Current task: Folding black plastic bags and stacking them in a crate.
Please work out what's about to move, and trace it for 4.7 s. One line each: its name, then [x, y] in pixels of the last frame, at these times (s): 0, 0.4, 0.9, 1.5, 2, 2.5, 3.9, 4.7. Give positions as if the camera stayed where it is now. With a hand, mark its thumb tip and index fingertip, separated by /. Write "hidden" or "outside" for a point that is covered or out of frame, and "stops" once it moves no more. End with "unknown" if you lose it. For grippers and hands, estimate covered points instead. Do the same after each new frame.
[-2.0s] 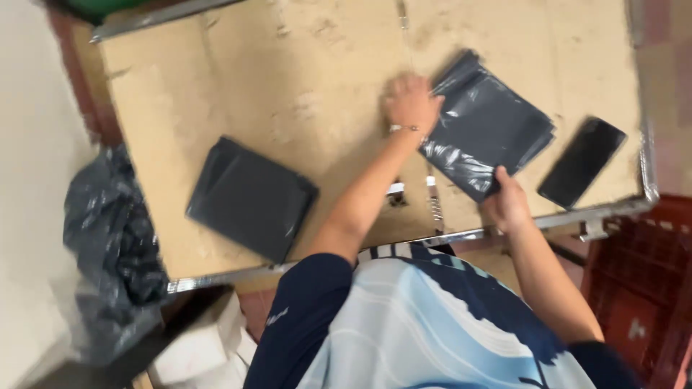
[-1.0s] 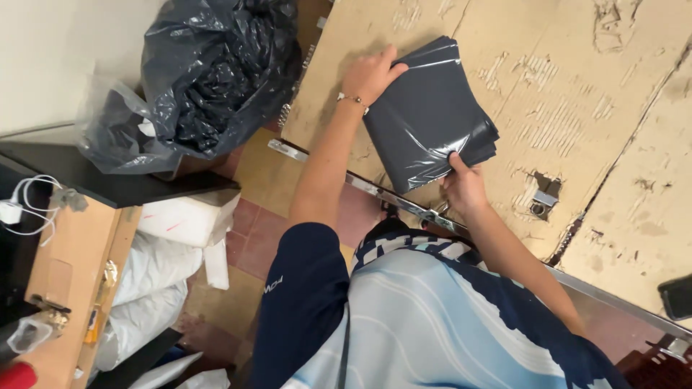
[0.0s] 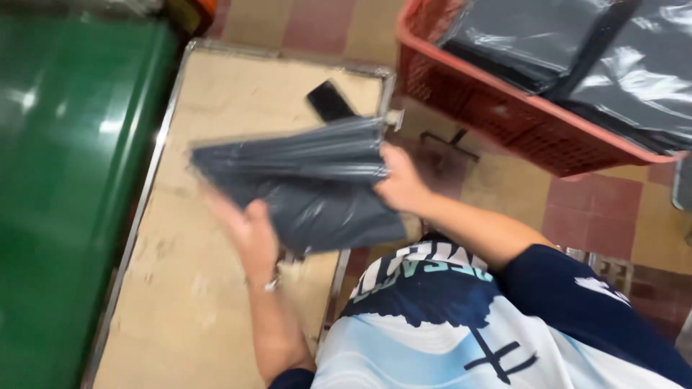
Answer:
folded black plastic bags: [297, 162] outside outside [474, 47] hidden hidden hidden hidden
folded black plastic bags: [319, 211] outside [540, 7] hidden hidden hidden hidden hidden
left hand: [271, 196]/[224, 186] outside outside [314, 238]/[314, 230] [257, 358]/[256, 353] [212, 359]/[214, 360] [221, 352]/[232, 365] [121, 310]/[128, 311]
right hand: [357, 170]/[359, 153] outside outside [410, 80]/[410, 63] [258, 233]/[247, 214] [259, 233]/[251, 216] [260, 220]/[257, 207] [154, 179]/[159, 179]

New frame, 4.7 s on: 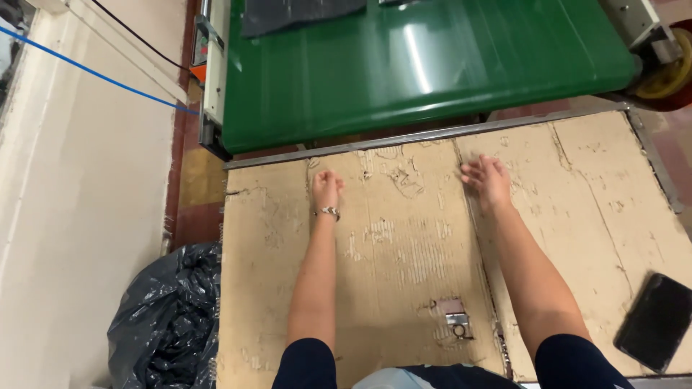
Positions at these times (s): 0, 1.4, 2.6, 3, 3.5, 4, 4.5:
black plastic bags: [303, 13] [322, 319] [329, 247] [332, 246] [329, 252] [325, 248] [329, 237]
left hand: [332, 169]/[330, 172] outside [279, 338]/[274, 343] [280, 335]/[277, 335] [282, 339]/[277, 341] [308, 314]/[281, 306] [349, 267]/[330, 243]
right hand: [485, 154]/[482, 156] [424, 379]/[421, 360] [429, 291]/[440, 279] [429, 297]/[440, 286] [432, 293]/[436, 295] [415, 247]/[425, 240] [361, 166]/[376, 157]

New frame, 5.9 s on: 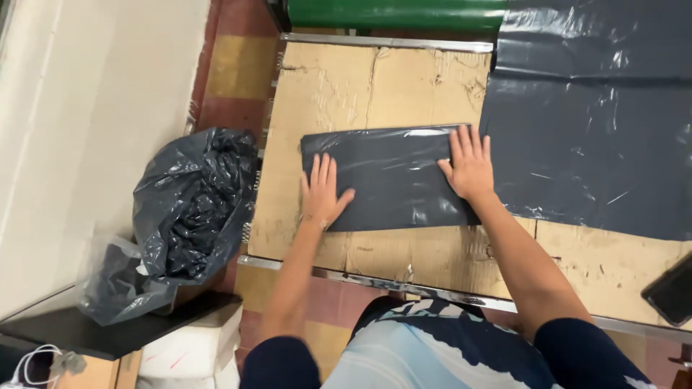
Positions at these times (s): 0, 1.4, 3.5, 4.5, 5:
black plastic bags: [391, 178] [377, 191] stops
black plastic bags: [592, 113] [556, 109] [559, 183] [499, 155] [496, 151]
left hand: [357, 193]/[338, 161] [508, 186]/[495, 154] [625, 260]/[613, 244] [463, 88]/[445, 77] [540, 133]/[533, 124]
right hand: [434, 161]/[448, 130] [646, 184]/outside outside [623, 61]/[663, 52] [624, 64]/[640, 62]

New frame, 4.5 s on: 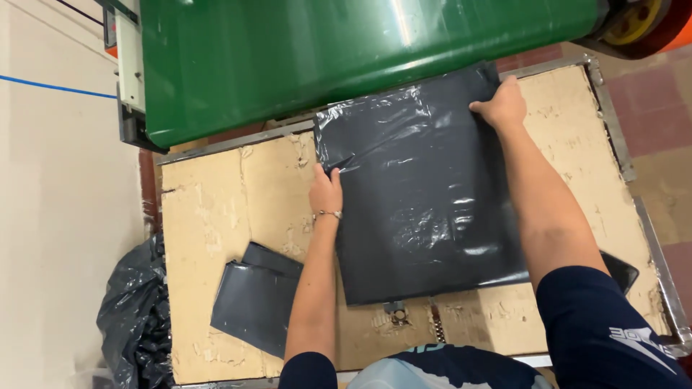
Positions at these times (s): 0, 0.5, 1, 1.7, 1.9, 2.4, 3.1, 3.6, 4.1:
black plastic bags: [424, 189] [420, 190] [450, 241] [441, 246] [440, 246] [444, 249] [442, 252] [500, 258] [525, 274]
left hand: [339, 169]/[320, 163] [409, 205]/[404, 194] [324, 203]/[375, 207] [394, 319]/[391, 302] [410, 305]/[406, 305] [401, 310]/[397, 306] [388, 308]/[384, 307] [438, 215]/[439, 237] [496, 251]/[490, 235]
right hand: [470, 106]/[502, 90] [475, 106]/[491, 98] [544, 220]/[541, 220] [449, 325]/[440, 284] [415, 328]/[413, 289] [412, 321]/[416, 288] [403, 326]/[409, 290] [515, 305]/[507, 302] [520, 292]/[534, 292]

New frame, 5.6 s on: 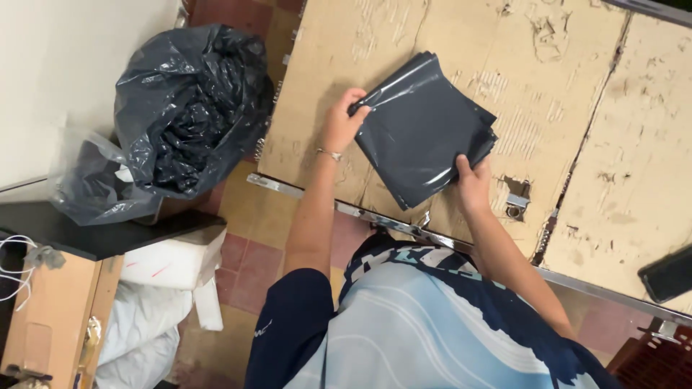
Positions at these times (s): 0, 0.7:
black plastic bags: [424, 130] [439, 154]
left hand: [369, 106]/[364, 90] [428, 120]/[422, 103]
right hand: [462, 153]/[475, 138] [438, 191]/[485, 145]

